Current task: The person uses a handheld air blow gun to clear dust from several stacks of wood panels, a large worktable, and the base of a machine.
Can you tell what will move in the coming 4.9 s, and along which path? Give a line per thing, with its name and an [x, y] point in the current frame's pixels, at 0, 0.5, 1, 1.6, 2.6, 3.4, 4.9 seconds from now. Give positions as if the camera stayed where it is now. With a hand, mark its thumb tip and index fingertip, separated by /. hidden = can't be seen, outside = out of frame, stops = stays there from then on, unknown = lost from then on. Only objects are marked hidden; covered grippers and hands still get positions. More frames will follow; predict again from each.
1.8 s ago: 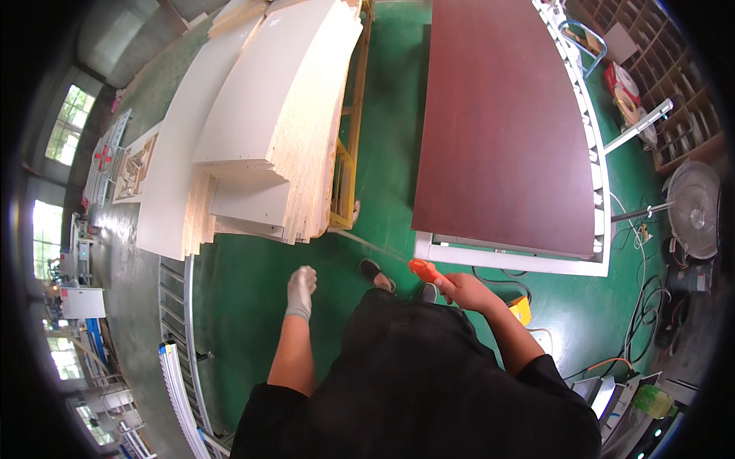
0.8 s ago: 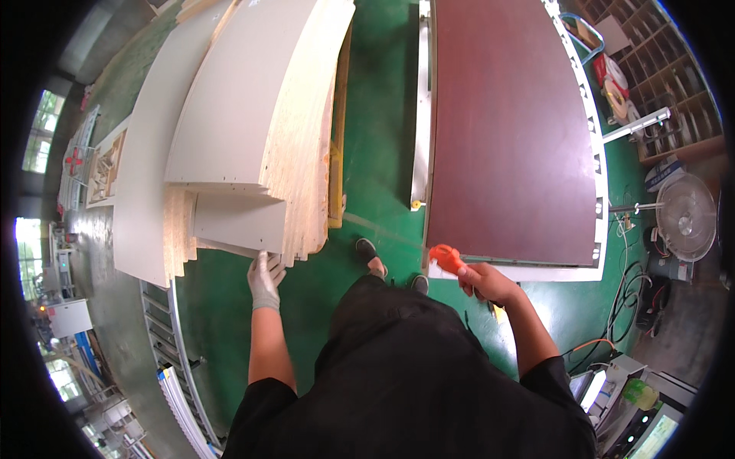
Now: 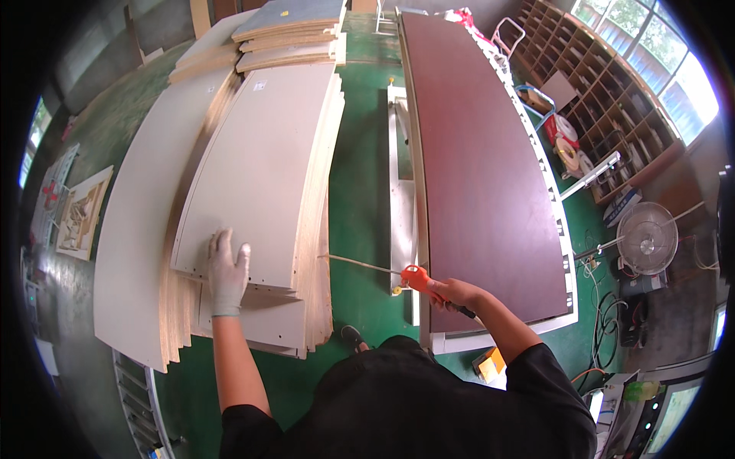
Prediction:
orange air blow gun: [418, 279] [426, 171] [403, 103] [391, 100] [414, 94] [395, 73] [422, 166]
left hand: [244, 249]/[227, 230] [257, 252]/[237, 229] [258, 259]/[237, 237] [260, 254]/[235, 234] [249, 254]/[229, 244] [248, 251]/[228, 242] [222, 277]/[212, 287]
right hand: [428, 278]/[435, 302] [436, 171]/[433, 195] [412, 104]/[410, 123] [396, 101]/[397, 118] [415, 99]/[415, 115] [400, 80]/[409, 97] [428, 153]/[448, 173]

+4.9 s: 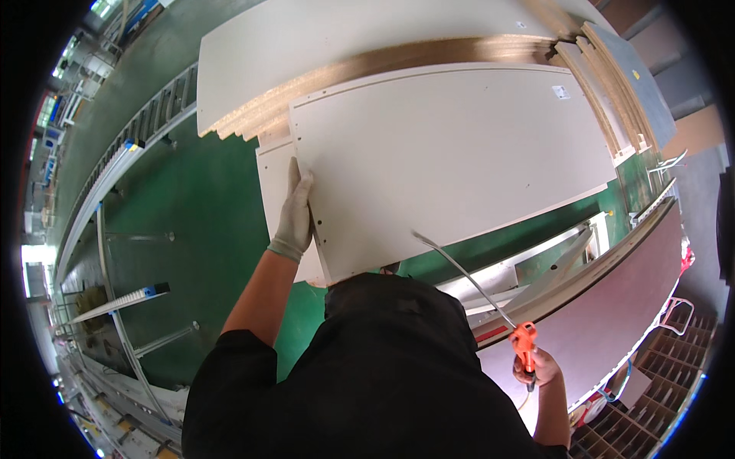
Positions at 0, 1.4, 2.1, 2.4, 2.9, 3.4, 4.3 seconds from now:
orange air blow gun: [524, 341] [483, 347] [365, 438] [354, 426] outside outside outside
left hand: [308, 175]/[298, 159] [251, 277]/[251, 278] [277, 338]/[287, 317] [299, 372]/[301, 368] [251, 282]/[253, 278] [291, 322]/[291, 317] [236, 302]/[233, 299]
right hand: [538, 346]/[520, 370] [491, 354]/[488, 380] [362, 449]/[357, 455] [360, 441]/[387, 430] outside outside outside

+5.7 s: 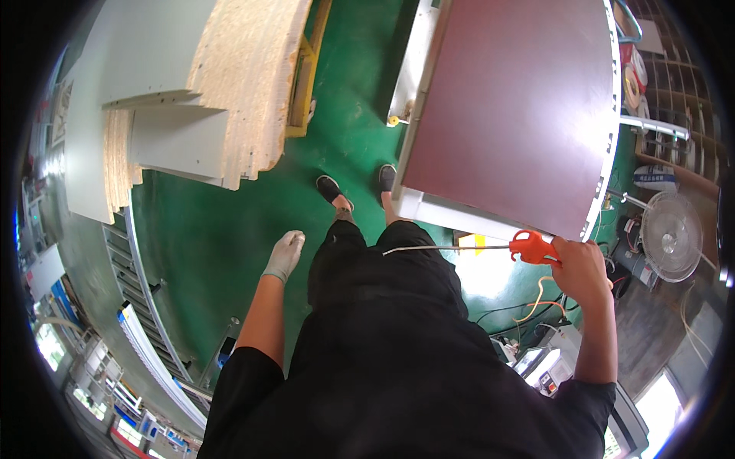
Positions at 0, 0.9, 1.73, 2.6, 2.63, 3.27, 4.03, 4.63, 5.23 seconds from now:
orange air blow gun: [533, 248] [436, 228] [550, 249] [505, 42] [506, 36] outside outside [193, 42] [191, 142]
left hand: [301, 236]/[300, 235] [149, 196]/[149, 192] [188, 17]/[174, 4] [208, 11]/outside [205, 11]/outside [194, 13]/[189, 2] [192, 1]/outside [128, 72]/[132, 66] [151, 160]/[147, 150]
right hand: [557, 263]/[560, 255] [448, 264]/[465, 248] [531, 262]/[536, 265] [502, 76]/[516, 72] [505, 71]/[519, 67] outside outside [213, 49]/[207, 34] [191, 160]/[202, 138]

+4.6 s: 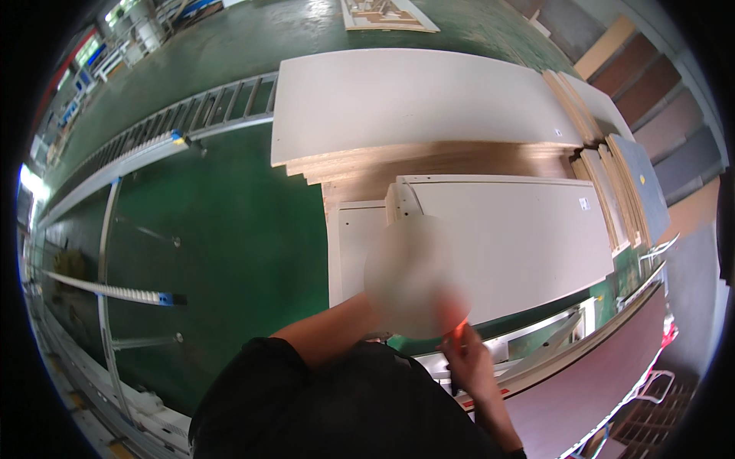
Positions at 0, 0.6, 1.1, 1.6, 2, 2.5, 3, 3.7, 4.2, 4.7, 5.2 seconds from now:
orange air blow gun: [451, 316] [376, 325] [395, 305] [395, 290] [551, 285] [601, 343] [596, 352] [635, 340] [613, 307] [609, 251] [609, 247]
left hand: [431, 240]/[433, 224] [346, 249]/[353, 238] [297, 242]/[296, 235] [317, 259]/[321, 255] [339, 252]/[330, 236] [408, 212]/[400, 186] [519, 220]/[523, 194] [578, 223]/[581, 202] [577, 223]/[579, 202] [586, 231]/[585, 207] [594, 235]/[592, 216]
right hand: [446, 346]/[456, 324] [372, 352]/[381, 335] [397, 340]/[396, 343] [402, 324]/[406, 304] [546, 312]/[543, 310] [594, 356]/[584, 354] [593, 361]/[583, 361] [631, 346]/[623, 349] [612, 316]/[605, 322] [608, 261]/[603, 269] [606, 247]/[602, 243]

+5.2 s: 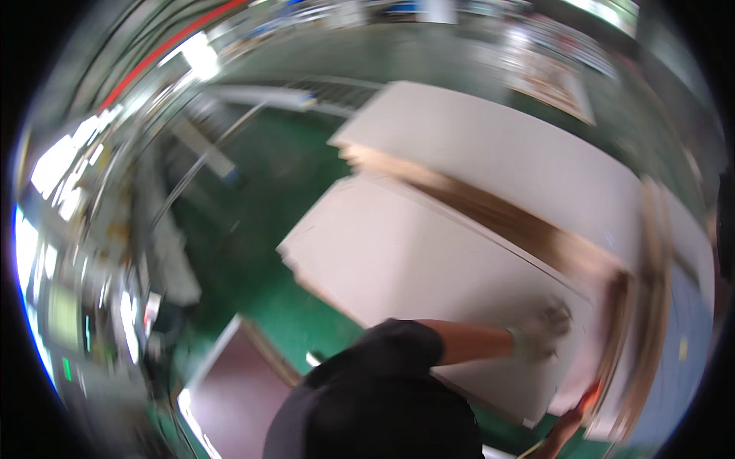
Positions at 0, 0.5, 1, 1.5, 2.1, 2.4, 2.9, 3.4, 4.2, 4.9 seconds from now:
orange air blow gun: [589, 398] [600, 384] [609, 370] [574, 379] outside hidden hidden hidden hidden hidden
left hand: [550, 352]/[562, 326] [554, 333]/[565, 303] [535, 335]/[542, 312] [532, 335]/[541, 313] [623, 332]/[628, 314] [672, 372]/[682, 354] unknown
right hand: [584, 394]/[586, 388] [597, 352]/[594, 354] [601, 382]/[594, 388] [566, 394]/[565, 402] outside unknown

